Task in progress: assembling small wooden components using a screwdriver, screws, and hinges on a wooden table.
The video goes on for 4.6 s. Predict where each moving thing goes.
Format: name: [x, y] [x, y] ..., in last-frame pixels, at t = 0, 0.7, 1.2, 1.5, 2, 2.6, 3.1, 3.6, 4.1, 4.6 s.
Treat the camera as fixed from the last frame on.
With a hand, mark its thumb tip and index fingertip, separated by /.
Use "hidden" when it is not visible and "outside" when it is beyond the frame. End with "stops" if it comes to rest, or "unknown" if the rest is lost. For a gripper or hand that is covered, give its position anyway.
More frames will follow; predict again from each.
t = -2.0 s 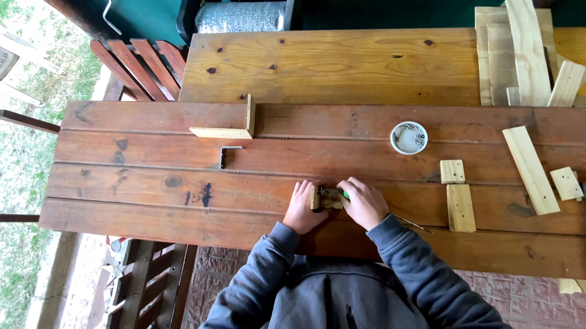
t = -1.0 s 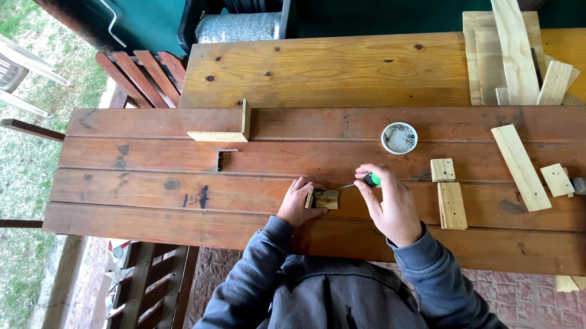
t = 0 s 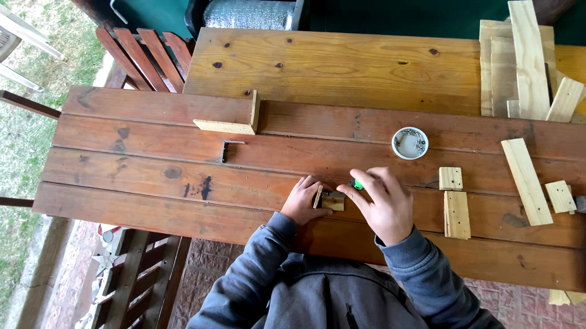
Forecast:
green and black screwdriver: [353, 185] [352, 180] [346, 178] [341, 179] [342, 186] [343, 178] [345, 182] stops
right hand: [342, 185]/[352, 169] [343, 182]/[352, 168] [337, 179]/[346, 165] [337, 178]/[340, 167] [342, 187]/[342, 180] [350, 178]/[348, 165] [344, 183]/[347, 174] [346, 182]/[350, 175] [345, 183]/[346, 175] [350, 183]/[345, 173]

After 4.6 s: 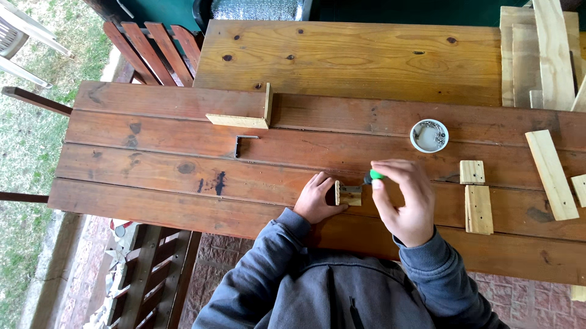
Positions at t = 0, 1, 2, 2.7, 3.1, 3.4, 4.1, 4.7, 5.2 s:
green and black screwdriver: [369, 178] [370, 180] [393, 199] [388, 198] [459, 165] [474, 146] [371, 176] [363, 179] [357, 180]
right hand: [377, 177]/[372, 168] [370, 181]/[369, 166] [357, 188]/[363, 180] [362, 197]/[358, 190] [428, 142]/[429, 135] [456, 127]/[457, 125] [367, 177]/[372, 153] [356, 179]/[361, 163] [351, 180]/[358, 157]

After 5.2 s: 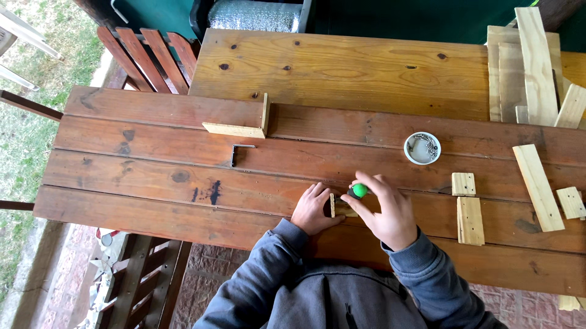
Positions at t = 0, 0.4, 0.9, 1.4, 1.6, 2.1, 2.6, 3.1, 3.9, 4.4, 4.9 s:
green and black screwdriver: [355, 192] [352, 192] [348, 197] [347, 197] [350, 192] [346, 198] [351, 199] [341, 198] [348, 200] [343, 196] [341, 202]
right hand: [348, 192]/[356, 170] [346, 193]/[353, 182] [347, 201]/[343, 192] [343, 199]/[339, 191] [352, 192]/[347, 184] [350, 202]/[341, 192] [350, 202]/[342, 194] [340, 202]/[335, 198] [342, 202]/[341, 194] [342, 200]/[336, 188] [341, 203]/[329, 194]

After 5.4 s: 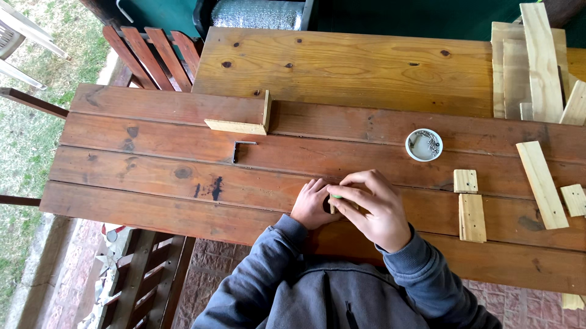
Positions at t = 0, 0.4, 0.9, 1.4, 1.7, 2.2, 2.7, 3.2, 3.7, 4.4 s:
green and black screwdriver: [337, 196] [336, 193] [337, 196] [340, 192] [399, 177] [372, 206] [384, 196] [437, 171] [382, 216] [489, 188]
small square wooden block: hidden hidden hidden hidden [347, 205] [345, 204] [347, 204] [348, 202] [349, 202] [469, 177]
rectangular wooden block: [332, 204] [332, 204] [332, 203] [331, 202] [333, 202] [333, 201] [332, 203] [330, 200] [301, 184] [304, 183]
metal L-shaped bracket: hidden hidden hidden hidden [344, 197] [339, 196] [342, 197] [342, 195] [323, 180] [324, 190]
left hand: [342, 214]/[333, 196] [343, 215]/[332, 196] [343, 216]/[334, 194] [343, 215]/[333, 194] [340, 216]/[332, 195] [341, 216]/[331, 194] [340, 216]/[333, 193] [345, 215]/[336, 192] [323, 187]/[322, 182] [318, 184]/[318, 184]
right hand: [335, 196]/[330, 188] [335, 198]/[327, 190] [339, 197]/[328, 187] [340, 194]/[332, 183] [404, 176]/[385, 163] [345, 200]/[346, 191] [358, 185]/[359, 182] [407, 154]/[414, 149] [346, 218]/[348, 193] [455, 180]/[481, 181]

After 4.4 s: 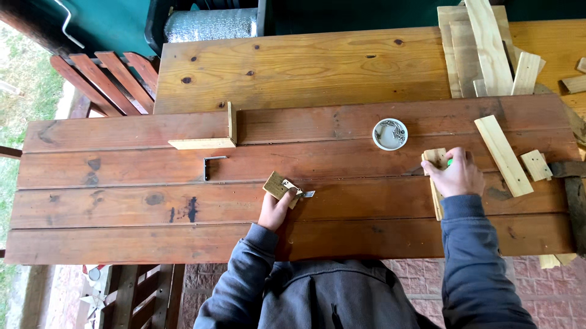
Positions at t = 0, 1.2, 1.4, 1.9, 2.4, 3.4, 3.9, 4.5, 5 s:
green and black screwdriver: [454, 166] [366, 201] [364, 201] [354, 185] [348, 193] [334, 198] [335, 191] [331, 196] [329, 196]
rectangular wooden block: [280, 189] [323, 195] stops
metal L-shaped bracket: [300, 193] [318, 202] stops
left hand: [293, 188]/[294, 187] [286, 202]/[296, 188] [308, 211]/[307, 191] [319, 204]/[315, 195] stops
right hand: [423, 163]/[446, 161] [332, 208]/[332, 185] [330, 206]/[329, 182] [345, 187]/[335, 163] [343, 190]/[340, 184] [329, 204]/[341, 192] [334, 193]/[342, 184] [337, 201]/[337, 193] [335, 200]/[330, 189]

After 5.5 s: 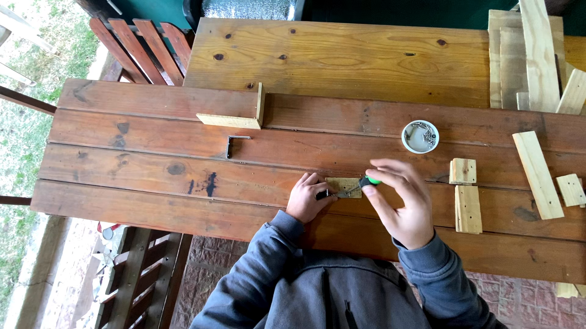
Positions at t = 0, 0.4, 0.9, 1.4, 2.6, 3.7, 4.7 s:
green and black screwdriver: [364, 182] [356, 189] [370, 183] [357, 184] [339, 196] [340, 195] [344, 198]
right hand: [367, 185]/[368, 170] [359, 191]/[357, 180] [377, 186]/[373, 166] [359, 188]/[361, 170] [335, 201]/[335, 183] [343, 203]/[341, 196] [347, 206]/[343, 195]

